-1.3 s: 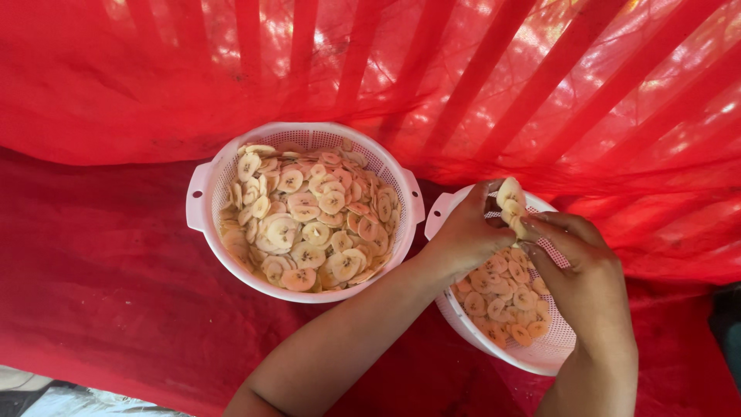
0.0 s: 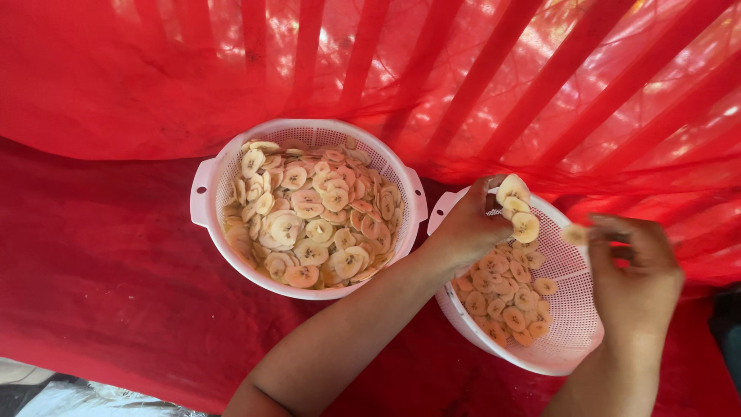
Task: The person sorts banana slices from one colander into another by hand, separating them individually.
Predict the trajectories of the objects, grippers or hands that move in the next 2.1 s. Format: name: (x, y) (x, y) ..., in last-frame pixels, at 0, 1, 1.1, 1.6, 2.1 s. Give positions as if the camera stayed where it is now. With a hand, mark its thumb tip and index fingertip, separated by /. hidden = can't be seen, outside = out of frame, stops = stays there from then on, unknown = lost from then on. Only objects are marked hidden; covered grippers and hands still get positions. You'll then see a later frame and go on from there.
small bunch of banana slices: (515, 202) (533, 209) (536, 208) (546, 204) (593, 233)
left hand: (518, 228)/(517, 185) (519, 209)/(533, 209) (520, 209)/(535, 209) (526, 207)/(532, 195) (502, 217)/(523, 197)
right hand: (589, 229)/(597, 218) (548, 240)/(567, 209) (547, 235)/(564, 208) (597, 230)/(598, 212) (624, 225)/(619, 215)

